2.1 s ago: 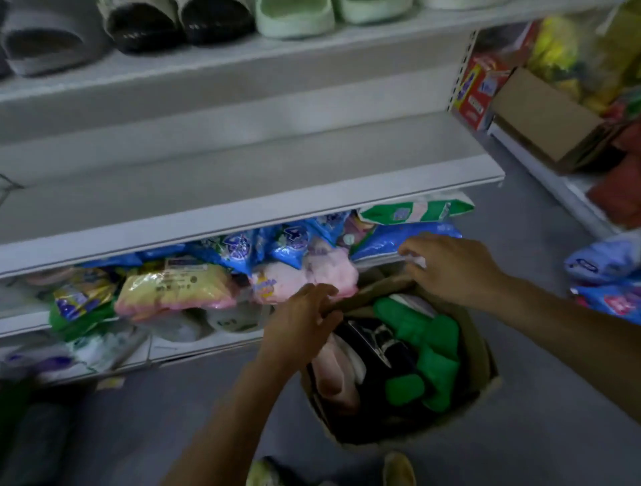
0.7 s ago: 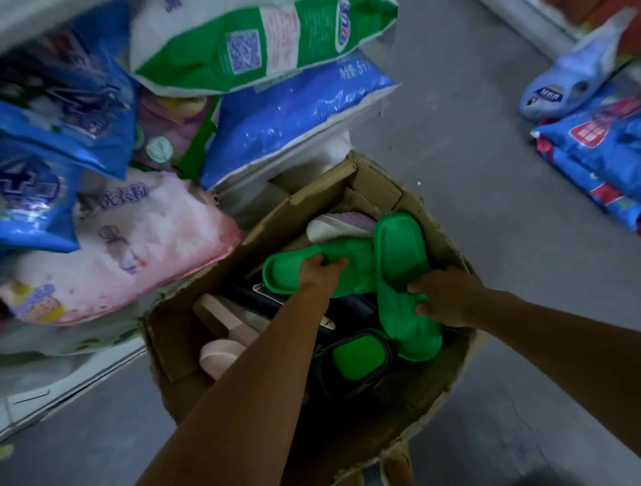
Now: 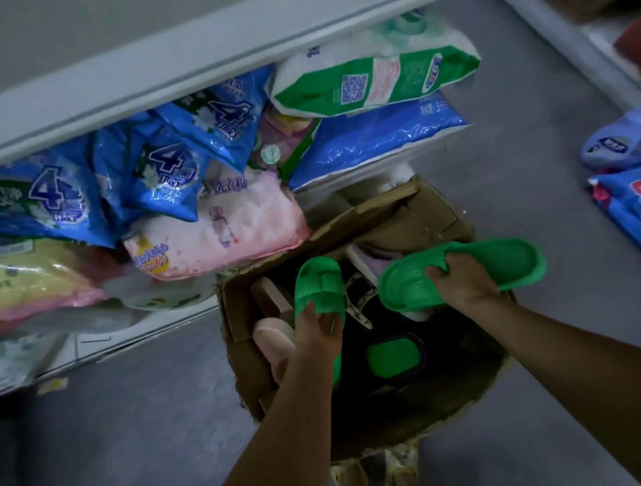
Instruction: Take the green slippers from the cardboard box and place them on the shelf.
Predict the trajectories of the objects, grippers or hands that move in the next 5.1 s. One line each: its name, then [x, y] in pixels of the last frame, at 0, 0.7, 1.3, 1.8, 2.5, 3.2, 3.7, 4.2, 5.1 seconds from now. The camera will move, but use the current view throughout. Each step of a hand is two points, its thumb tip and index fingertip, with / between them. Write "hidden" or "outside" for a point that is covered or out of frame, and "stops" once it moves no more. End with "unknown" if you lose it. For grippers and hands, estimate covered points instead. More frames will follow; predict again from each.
green slipper: [319, 301] [322, 317] [311, 330] [325, 349] outside hidden hidden hidden hidden
green slipper: [461, 274] [377, 291] [359, 295] [351, 277] hidden hidden hidden hidden hidden
left hand: [325, 295]/[324, 305] [308, 266]/[302, 274] [289, 296]/[285, 296] [295, 315]/[283, 300] outside unknown
right hand: [427, 264]/[442, 266] [362, 289]/[367, 295] [344, 299]/[345, 312] [361, 284]/[361, 286] [111, 285]/[129, 264] unknown

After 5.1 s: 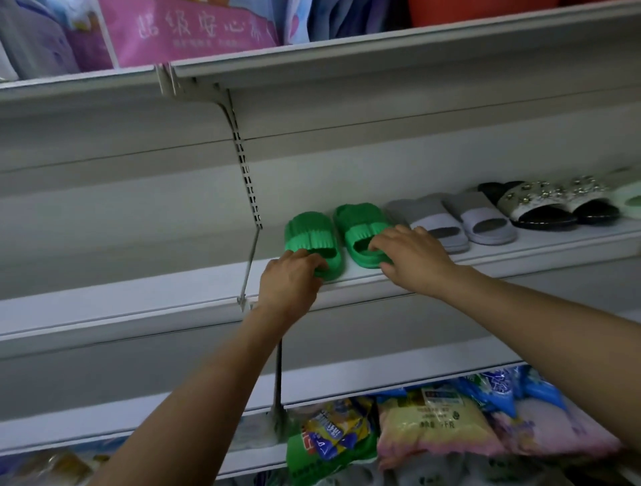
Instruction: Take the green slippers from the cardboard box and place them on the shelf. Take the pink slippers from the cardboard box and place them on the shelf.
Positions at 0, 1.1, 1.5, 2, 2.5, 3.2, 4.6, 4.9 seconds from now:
left hand: [321, 273]/[325, 258] outside outside outside outside outside outside outside
right hand: [382, 260]/[370, 244] outside outside outside outside outside outside outside

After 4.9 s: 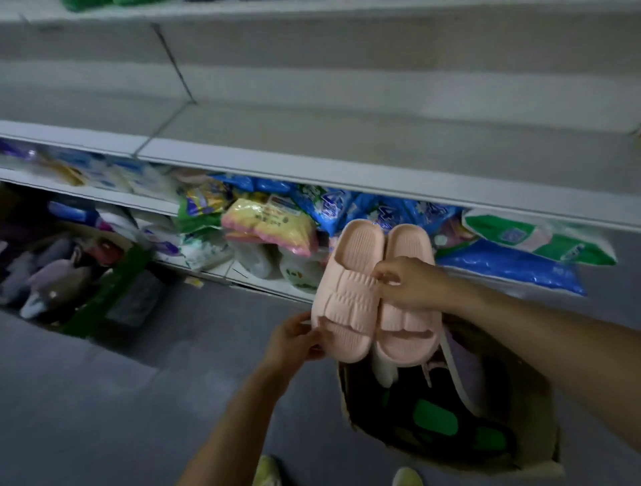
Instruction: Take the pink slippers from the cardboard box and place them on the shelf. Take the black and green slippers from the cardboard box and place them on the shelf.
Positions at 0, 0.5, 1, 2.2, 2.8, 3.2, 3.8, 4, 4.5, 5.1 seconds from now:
pink slipper: [350, 292] [133, 186] outside outside outside stops
pink slipper: [409, 297] [181, 182] [20, 61] outside outside outside stops
left hand: [324, 333]/[325, 319] [82, 236]/[83, 209] outside outside outside outside [176, 206]/[203, 161] [295, 274]/[324, 245] [411, 347]/[416, 339] [403, 412]/[422, 410]
right hand: [374, 287]/[377, 288] [107, 167]/[128, 170] outside outside outside outside [224, 304]/[264, 226] [382, 366]/[426, 319] [512, 383]/[512, 371] [498, 433]/[492, 435]

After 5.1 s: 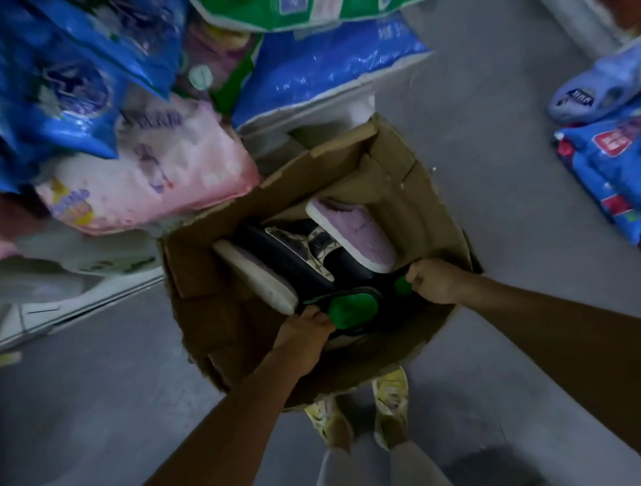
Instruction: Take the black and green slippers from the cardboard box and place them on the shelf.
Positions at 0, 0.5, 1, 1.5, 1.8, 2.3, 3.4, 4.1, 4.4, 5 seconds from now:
black slipper with green insole: [343, 313] [339, 309] [293, 308] [254, 327] [44, 402] hidden hidden hidden hidden hidden
black slipper with green insole: [403, 289] [398, 290] [387, 292] [334, 284] [200, 300] hidden hidden hidden hidden hidden
left hand: [315, 340]/[335, 319] [304, 337]/[312, 333] [289, 304]/[292, 286] [252, 317]/[261, 283] [18, 398]/[54, 327] unknown
right hand: [416, 284]/[411, 288] [388, 300]/[391, 297] [377, 288]/[392, 289] [295, 290]/[313, 285] [85, 363]/[48, 290] unknown

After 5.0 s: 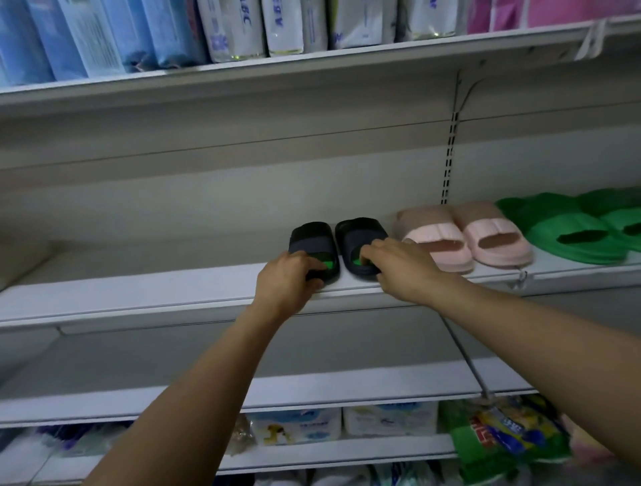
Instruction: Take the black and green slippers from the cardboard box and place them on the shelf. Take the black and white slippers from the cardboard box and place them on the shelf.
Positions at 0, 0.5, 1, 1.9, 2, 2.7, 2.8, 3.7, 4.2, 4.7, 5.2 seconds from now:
left hand: [322, 278]/[325, 262] [445, 295]/[432, 268] outside outside outside outside outside outside outside outside outside
right hand: [386, 271]/[368, 260] [534, 282]/[519, 244] outside outside outside outside outside outside outside outside outside

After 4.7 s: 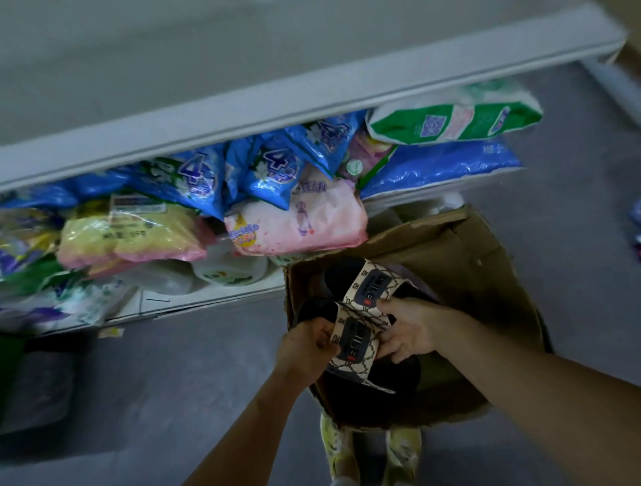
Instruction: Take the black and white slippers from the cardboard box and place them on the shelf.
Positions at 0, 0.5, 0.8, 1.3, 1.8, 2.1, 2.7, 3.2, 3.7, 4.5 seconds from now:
black slipper with white patterned strap: [356, 346] [297, 335] [132, 409] outside outside hidden hidden outside outside hidden
black slipper with white patterned strap: [376, 292] [301, 249] [62, 312] outside outside hidden hidden outside hidden hidden
left hand: [337, 346]/[334, 337] [257, 367]/[259, 360] outside outside outside unknown
right hand: [375, 301]/[377, 316] [295, 265]/[285, 265] [63, 319]/[72, 326] outside unknown

